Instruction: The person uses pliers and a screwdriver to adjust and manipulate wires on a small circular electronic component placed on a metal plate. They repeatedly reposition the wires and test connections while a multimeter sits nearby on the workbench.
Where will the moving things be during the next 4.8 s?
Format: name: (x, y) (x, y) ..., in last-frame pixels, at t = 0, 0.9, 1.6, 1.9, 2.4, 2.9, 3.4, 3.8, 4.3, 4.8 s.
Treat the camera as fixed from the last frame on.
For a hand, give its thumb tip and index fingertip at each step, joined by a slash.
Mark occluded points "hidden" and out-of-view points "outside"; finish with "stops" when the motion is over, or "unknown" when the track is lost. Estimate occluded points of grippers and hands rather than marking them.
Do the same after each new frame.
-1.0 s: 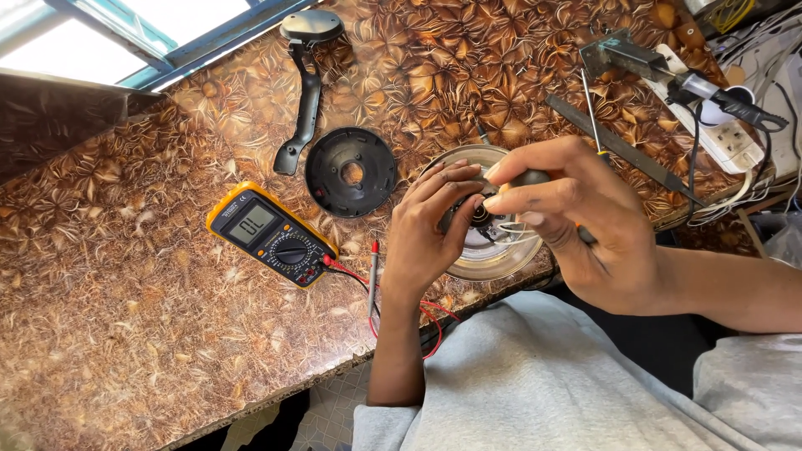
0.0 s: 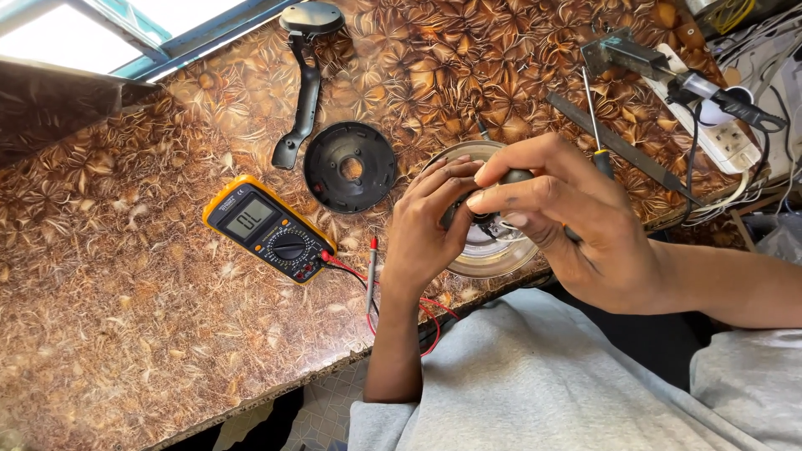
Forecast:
orange and grey handled pliers: (521, 195) (523, 204) (538, 196) (549, 200) (524, 196) (505, 189) (517, 201) (527, 221) (568, 199) (577, 192)
right hand: (517, 205)/(477, 201) (516, 211)/(479, 214) (538, 199)/(507, 211) (557, 203)/(519, 187) (501, 210)/(474, 189) (485, 188)/(455, 182) (514, 178)/(483, 181) (519, 209)/(486, 222) (545, 208)/(508, 236) (599, 187)/(560, 174)

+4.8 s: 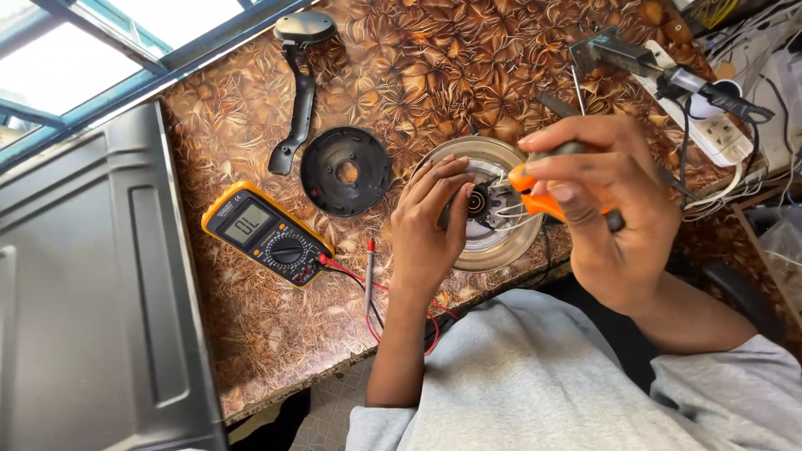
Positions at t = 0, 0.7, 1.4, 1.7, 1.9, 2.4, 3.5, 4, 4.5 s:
orange and grey handled pliers: (549, 188) (488, 176) (528, 184) (552, 199) (560, 185) (542, 177) hidden (534, 191) (514, 186)
left hand: (468, 186)/(476, 178) (464, 189)/(466, 166) (465, 189)/(471, 173) (464, 188)/(475, 179) (465, 186)/(476, 179) (465, 187)/(475, 180) (461, 200)/(462, 167) (466, 185)/(475, 180) (464, 187)/(475, 175)
right hand: (568, 183)/(534, 172) (480, 176)/(446, 174) (487, 195)/(471, 185) (520, 225)/(490, 223) (530, 235)/(508, 227) (558, 164)/(519, 146) (476, 215)/(453, 223) (532, 184)/(493, 180) (506, 181)/(476, 162)

